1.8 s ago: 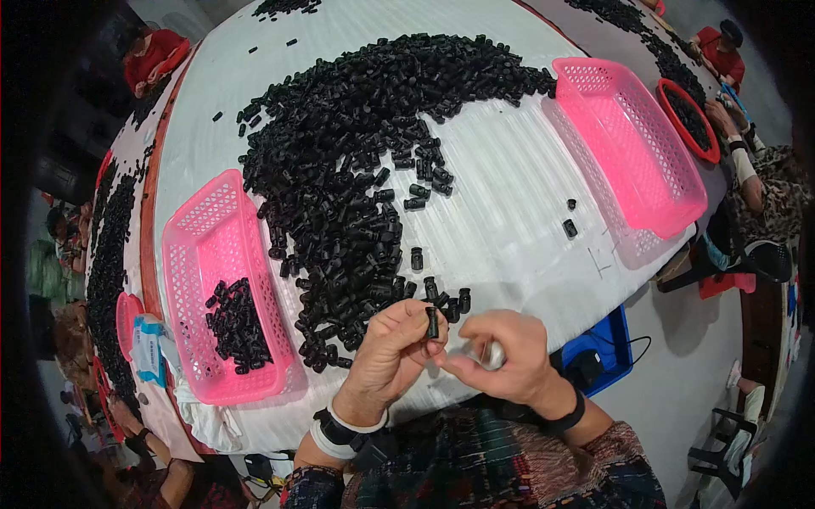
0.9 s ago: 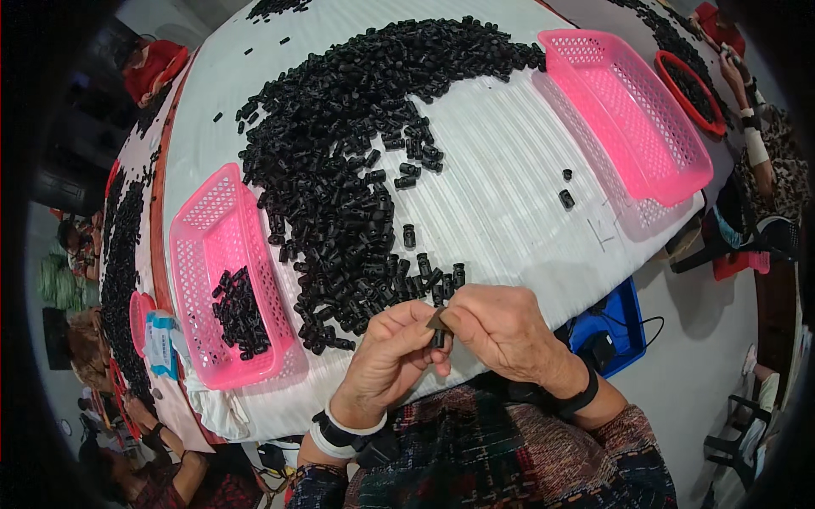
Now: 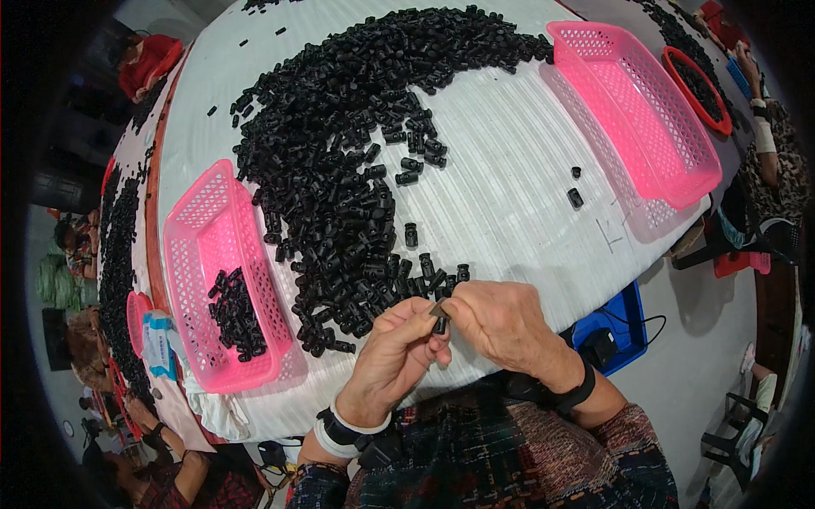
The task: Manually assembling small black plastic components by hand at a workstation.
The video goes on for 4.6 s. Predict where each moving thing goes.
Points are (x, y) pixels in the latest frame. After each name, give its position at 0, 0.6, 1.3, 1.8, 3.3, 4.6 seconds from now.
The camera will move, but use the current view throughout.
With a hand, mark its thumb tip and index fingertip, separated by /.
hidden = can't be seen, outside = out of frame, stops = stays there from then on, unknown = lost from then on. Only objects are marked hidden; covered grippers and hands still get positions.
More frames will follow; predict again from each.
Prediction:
small knife with white wrapped handle: (439, 308) (455, 298) (450, 302) (449, 301) (504, 318) (454, 422)
small black plastic cylinder: (441, 323) (441, 316) (447, 319) hidden (437, 316) (423, 351)
left hand: (428, 313)/(435, 316) (427, 308)/(440, 316) (432, 306)/(455, 307) unknown
right hand: (447, 305)/(469, 311) (463, 298)/(467, 309) (455, 298)/(463, 310) (456, 297)/(465, 309) (468, 323)/(483, 301) (444, 381)/(423, 370)

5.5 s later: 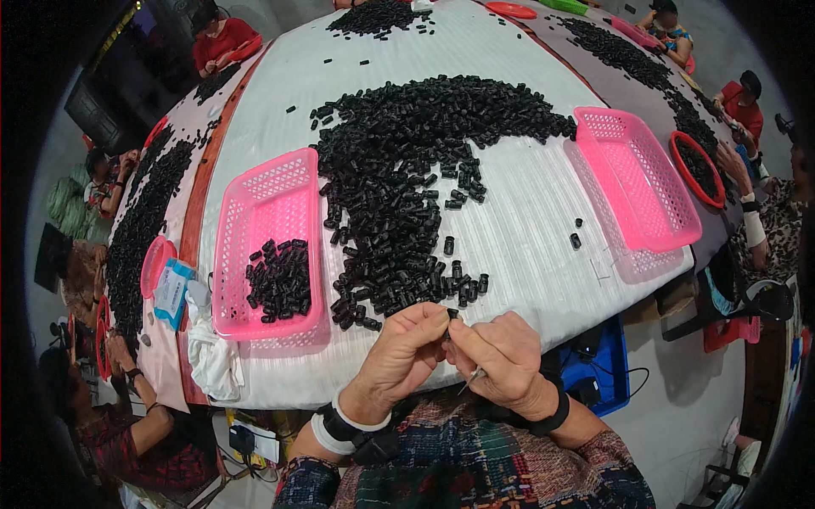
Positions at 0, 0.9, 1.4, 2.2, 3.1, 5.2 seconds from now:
small knife with white wrapped handle: (474, 377) (477, 376) (470, 323) (462, 319) (514, 337) (460, 343)
small black plastic cylinder: (451, 318) (456, 321) (460, 331) (458, 330) (493, 339) hidden
left hand: (437, 314)/(449, 315) (442, 315)/(451, 315) (448, 319)/(458, 328) (446, 316)/(456, 322) (478, 340)/(489, 343) (447, 318)/(453, 317)
right hand: (459, 345)/(456, 323) (460, 347)/(464, 329) (477, 317)/(477, 324) (468, 314)/(474, 323) (477, 350)/(482, 334) (458, 348)/(457, 308)

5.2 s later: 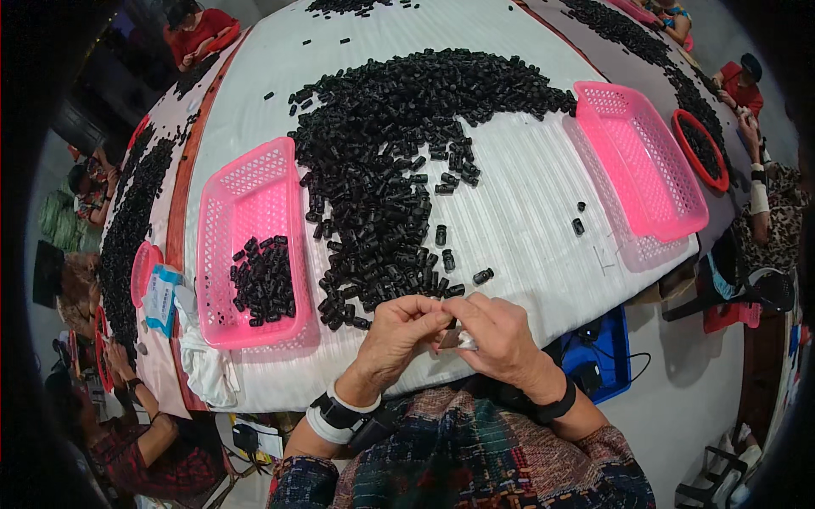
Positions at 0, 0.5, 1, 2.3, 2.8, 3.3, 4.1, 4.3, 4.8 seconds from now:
small knife with white wrapped handle: (457, 338) (460, 335) (456, 344) (477, 322) (472, 332) (464, 346) (453, 350) (461, 351) (447, 309)
small black plastic cylinder: (448, 318) (438, 306) (433, 306) (444, 311) (443, 305) (439, 309) (437, 309) (439, 311) (440, 318)
left hand: (442, 311)/(448, 309) (431, 303)/(442, 301) (422, 304)/(433, 301) (433, 304)/(454, 306) (432, 299)/(450, 299) (428, 305)/(437, 304) (427, 300)/(438, 302) (428, 303)/(437, 306) (432, 305)/(443, 312)
right hand: (455, 342)/(452, 302) (438, 333)/(445, 294) (438, 323)/(439, 306) (447, 324)/(447, 295) (448, 323)/(449, 290) (446, 326)/(449, 303) (445, 328)/(447, 305) (452, 332)/(450, 308) (454, 303)/(456, 309)

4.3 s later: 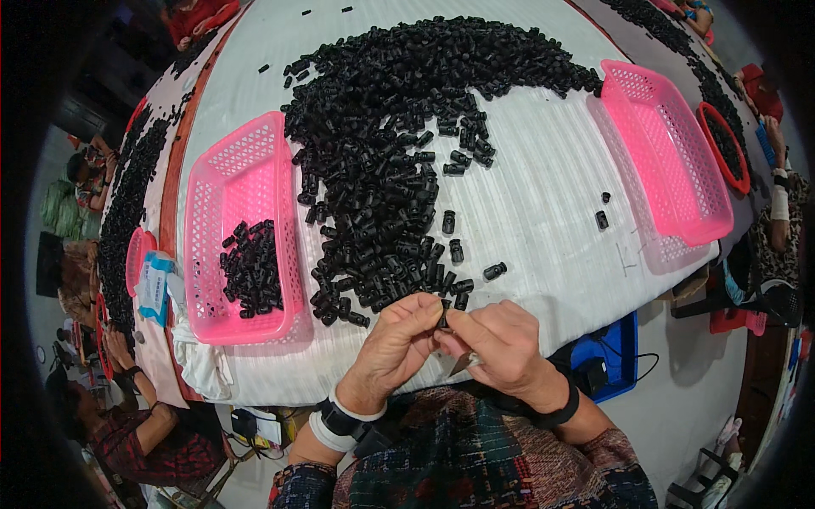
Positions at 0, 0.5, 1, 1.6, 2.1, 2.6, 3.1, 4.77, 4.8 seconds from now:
small knife with white wrapped handle: (466, 361) (452, 312) (446, 309) (437, 310) (442, 307) (436, 309) (457, 344) (446, 305) (446, 305)
right hand: (457, 339)/(456, 314) (461, 307)/(463, 312) (452, 307)/(461, 313) (445, 308)/(463, 316) (450, 302)/(461, 315) (446, 307)/(461, 314) (440, 331)/(452, 298) (454, 303)/(463, 309) (453, 303)/(464, 310)

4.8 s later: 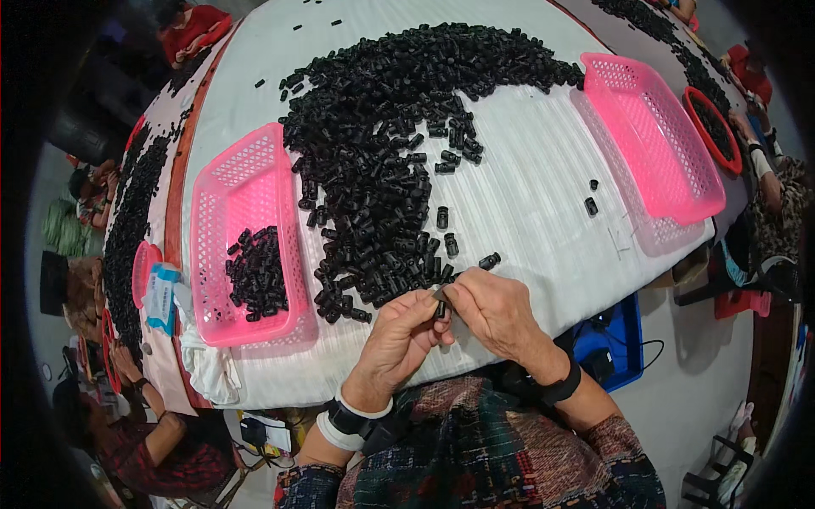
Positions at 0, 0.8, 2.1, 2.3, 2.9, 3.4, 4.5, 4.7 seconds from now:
small knife with white wrapped handle: (443, 293) (439, 293) (458, 335) (480, 261) (458, 338) (470, 349) (464, 345) (466, 341)
small black plastic cylinder: (441, 308) (439, 306) (397, 300) (270, 280) hidden hidden hidden hidden
small black plastic cylinder: (489, 261) (489, 261) (489, 261) (498, 246) (445, 310) (440, 328) (443, 300) (448, 300)
left hand: (432, 298)/(442, 305) (429, 294)/(440, 301) (382, 291)/(392, 293) (254, 275)/(265, 276) (337, 289)/(355, 282) (427, 314)/(445, 316) (430, 294)/(445, 299) (438, 293)/(445, 295)
right hand: (449, 290)/(461, 297) (444, 290)/(460, 298) (451, 323)/(455, 310) (495, 271)/(499, 249) (459, 317)/(463, 302) (462, 337)/(448, 312) (460, 325)/(454, 303) (455, 328)/(456, 297)

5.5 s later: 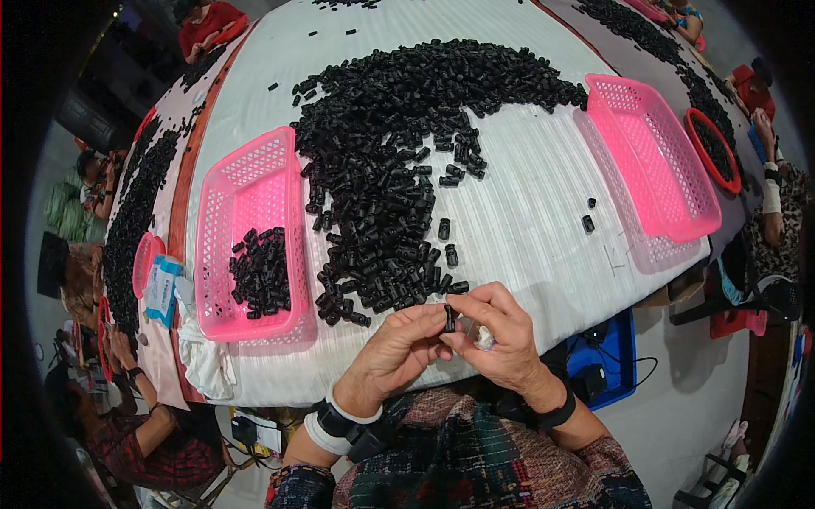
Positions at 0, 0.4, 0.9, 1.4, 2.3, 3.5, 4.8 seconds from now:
small knife with white wrapped handle: (479, 335) (466, 351) (476, 358) (474, 357) (466, 356) (467, 310) (459, 305)
left hand: (438, 313)/(457, 313) (437, 306)/(456, 311) (435, 315)/(450, 315) (433, 312)/(445, 310) (433, 309)/(440, 307) (429, 309)/(442, 313) (431, 304)/(439, 307)
right hand: (452, 338)/(452, 299) (447, 333)/(452, 302) (448, 337)/(455, 311) (448, 337)/(452, 309) (446, 331)/(451, 318) (461, 325)/(463, 311) (454, 310)/(466, 314)

